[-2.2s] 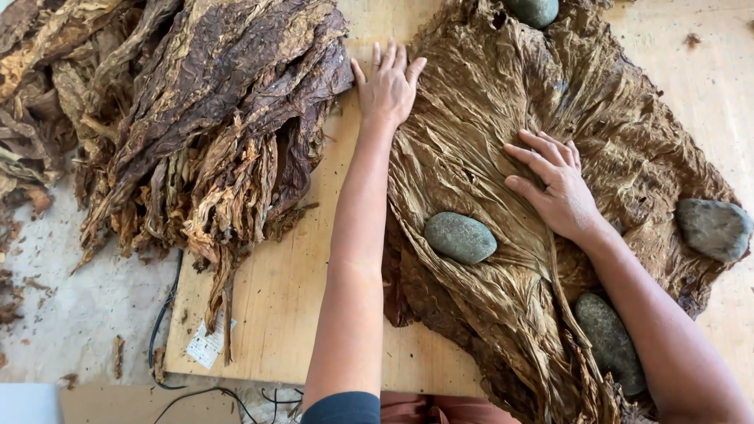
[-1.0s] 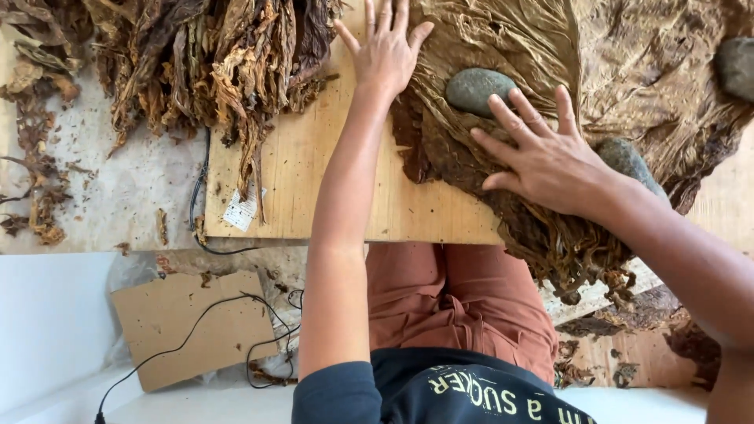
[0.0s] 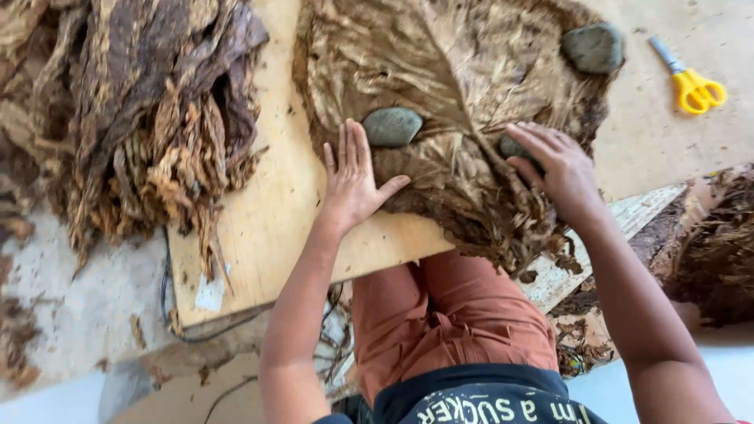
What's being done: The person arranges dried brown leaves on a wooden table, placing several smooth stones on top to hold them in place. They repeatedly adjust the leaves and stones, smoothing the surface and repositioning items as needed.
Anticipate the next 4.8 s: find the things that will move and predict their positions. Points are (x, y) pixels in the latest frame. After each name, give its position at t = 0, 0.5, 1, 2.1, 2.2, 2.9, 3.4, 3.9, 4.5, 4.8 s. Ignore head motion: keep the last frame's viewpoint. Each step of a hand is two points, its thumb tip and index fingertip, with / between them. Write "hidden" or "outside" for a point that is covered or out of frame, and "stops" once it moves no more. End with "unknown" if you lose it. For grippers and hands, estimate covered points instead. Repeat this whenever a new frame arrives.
broad wrinkled brown tobacco leaf: (448, 77) (462, 99) (463, 77) (477, 70) (477, 67) (469, 65) (458, 66) (445, 69) (438, 72) (445, 63)
left hand: (411, 183)/(360, 124) (439, 197)/(424, 153) (475, 227)/(455, 163) (499, 210)/(494, 158) (500, 210)/(493, 158) (501, 209)/(494, 160) (503, 209)/(498, 161) (499, 207)/(498, 162) (417, 138)/(422, 122) (329, 89)/(314, 93)
right hand: (505, 164)/(508, 131) (517, 154)/(522, 132) (513, 156)/(522, 129) (492, 234)/(490, 183) (494, 231)/(491, 184) (495, 229)/(492, 187) (520, 242)/(497, 193) (518, 192)/(513, 167) (518, 161)/(507, 133) (435, 109)/(426, 86)

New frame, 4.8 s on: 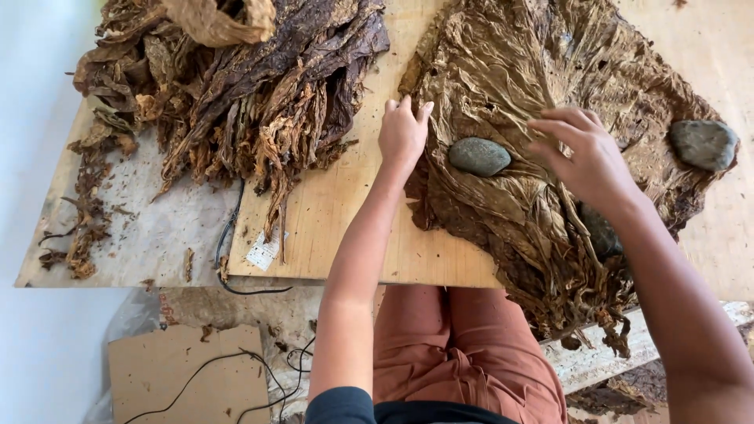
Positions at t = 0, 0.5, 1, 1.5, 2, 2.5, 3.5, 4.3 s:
broad wrinkled brown tobacco leaf: (548, 112) (547, 120) (547, 114) (548, 123) (520, 119) (533, 119) (527, 118) (548, 120)
left hand: (431, 104)/(414, 104) (439, 81)/(418, 82) (411, 104)/(404, 102) (445, 35)/(436, 41) (447, 25)/(438, 17) (432, 14)/(433, 12) (421, 2)/(419, 8) (553, 36)/(522, 7)
right hand: (532, 148)/(530, 125) (493, 145)/(498, 113) (492, 122)/(494, 90) (493, 129)/(497, 96) (487, 128)/(496, 92) (492, 122)/(494, 89) (495, 124)/(493, 92) (493, 132)/(514, 87)

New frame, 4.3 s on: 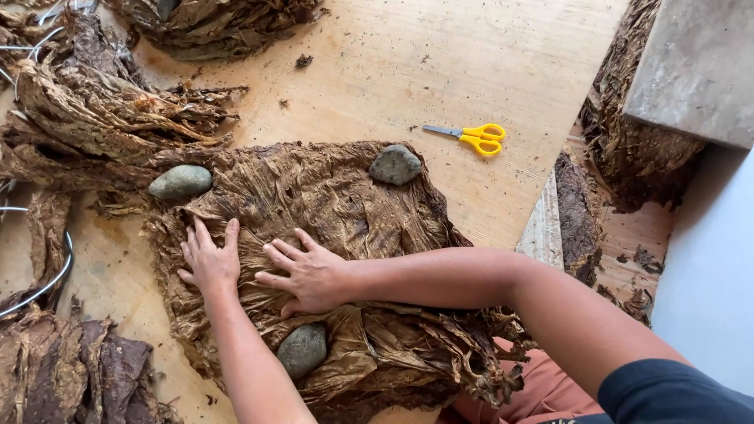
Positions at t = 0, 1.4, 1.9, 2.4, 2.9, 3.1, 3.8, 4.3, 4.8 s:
broad wrinkled brown tobacco leaf: (306, 253) (326, 262) (326, 261) (341, 263) (335, 264) stops
left hand: (236, 218)/(196, 219) (260, 234)/(230, 231) (267, 237)/(228, 236) (275, 233)/(229, 231) (274, 235)/(230, 233) (273, 235)/(229, 232) (271, 235)/(228, 233) (277, 237)/(240, 222) (276, 236)/(240, 223)
right hand: (284, 317)/(255, 276) (273, 262)/(269, 255) (230, 227)/(221, 183) (297, 149)/(295, 127) (236, 200)/(226, 173) (239, 192)/(232, 161) (265, 128)/(268, 128) (287, 119)/(313, 116) (303, 132)/(317, 132)

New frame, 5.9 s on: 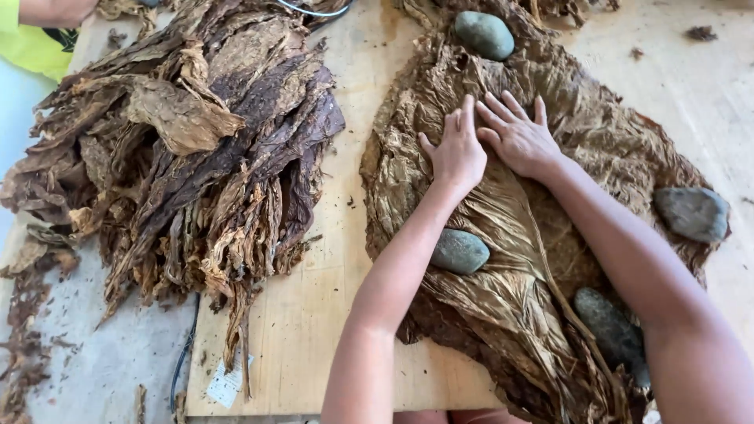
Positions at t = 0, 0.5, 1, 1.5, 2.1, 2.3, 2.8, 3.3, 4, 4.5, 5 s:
broad wrinkled brown tobacco leaf: (524, 194) (524, 200) (525, 192) (524, 194) (522, 194) (517, 189) (518, 193) (517, 191) (512, 180) (522, 185) (522, 185)
folded tan tobacco leaf: (183, 115) (183, 115) (183, 115) (183, 115) (183, 115) (183, 115) (183, 115) (183, 115) (183, 115) (172, 104) (144, 92)
left hand: (468, 138)/(467, 96) (487, 90)/(458, 66) (405, 116)/(389, 95) (460, 193)/(443, 146) (363, 170)/(368, 153) (375, 174)/(368, 162) (375, 154)/(377, 154) (356, 159)/(353, 161) (363, 193)/(364, 179) (205, 107)/(167, 101) (146, 102)/(104, 106)
right hand: (478, 129)/(474, 104) (474, 136)/(479, 109) (508, 146)/(512, 104) (560, 168)/(572, 132) (557, 178)/(564, 131) (474, 219)/(470, 176) (481, 225)/(466, 193) (482, 223)/(472, 186) (463, 324)/(433, 280) (464, 326)/(436, 282) (467, 321)/(440, 280)

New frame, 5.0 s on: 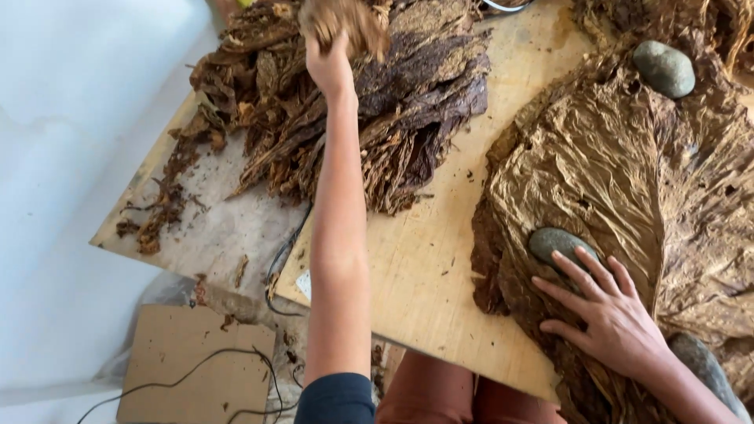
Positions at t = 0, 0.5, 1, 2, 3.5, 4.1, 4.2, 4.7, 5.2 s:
folded tan tobacco leaf: (342, 24) (499, 101) (577, 195) (692, 45) (673, 175) (683, 186) (689, 185) (675, 191) (642, 181)
left hand: (344, 32)/(307, 25) (574, 125)/(572, 123) (483, 157)/(510, 126) (720, 32)/(703, 30) (652, 220)/(632, 186) (656, 210)/(646, 202) (665, 209)/(637, 197) (650, 210)/(635, 199) (594, 191)/(595, 186)
right hand: (545, 326)/(535, 278) (546, 323)/(535, 276) (538, 321)/(531, 276) (536, 322)/(532, 284) (682, 194)/(693, 182) (679, 210)/(675, 195) (666, 219)/(668, 200) (694, 202)/(689, 193) (712, 188)/(688, 185)

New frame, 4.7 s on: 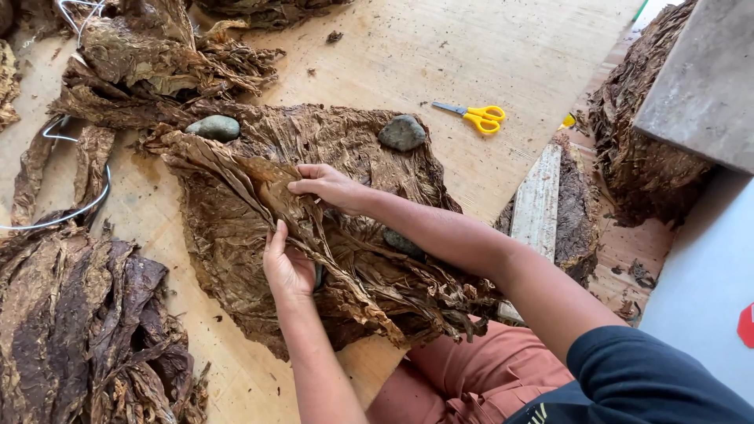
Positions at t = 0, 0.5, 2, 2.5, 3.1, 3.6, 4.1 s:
folded tan tobacco leaf: (265, 203) (267, 203) (268, 203) (272, 198) (280, 202) stops
left hand: (280, 216)/(274, 216) (266, 230)/(265, 226) (288, 223)/(261, 223) (271, 229)/(263, 229) (259, 230)/(279, 210) (267, 226)/(263, 215) (225, 251)/(241, 250)
right hand: (287, 188)/(282, 185) (295, 163)/(295, 167) (290, 192)/(285, 162) (311, 153)/(311, 142) (305, 156)/(303, 144) (294, 173)/(282, 173) (310, 150)/(312, 157)

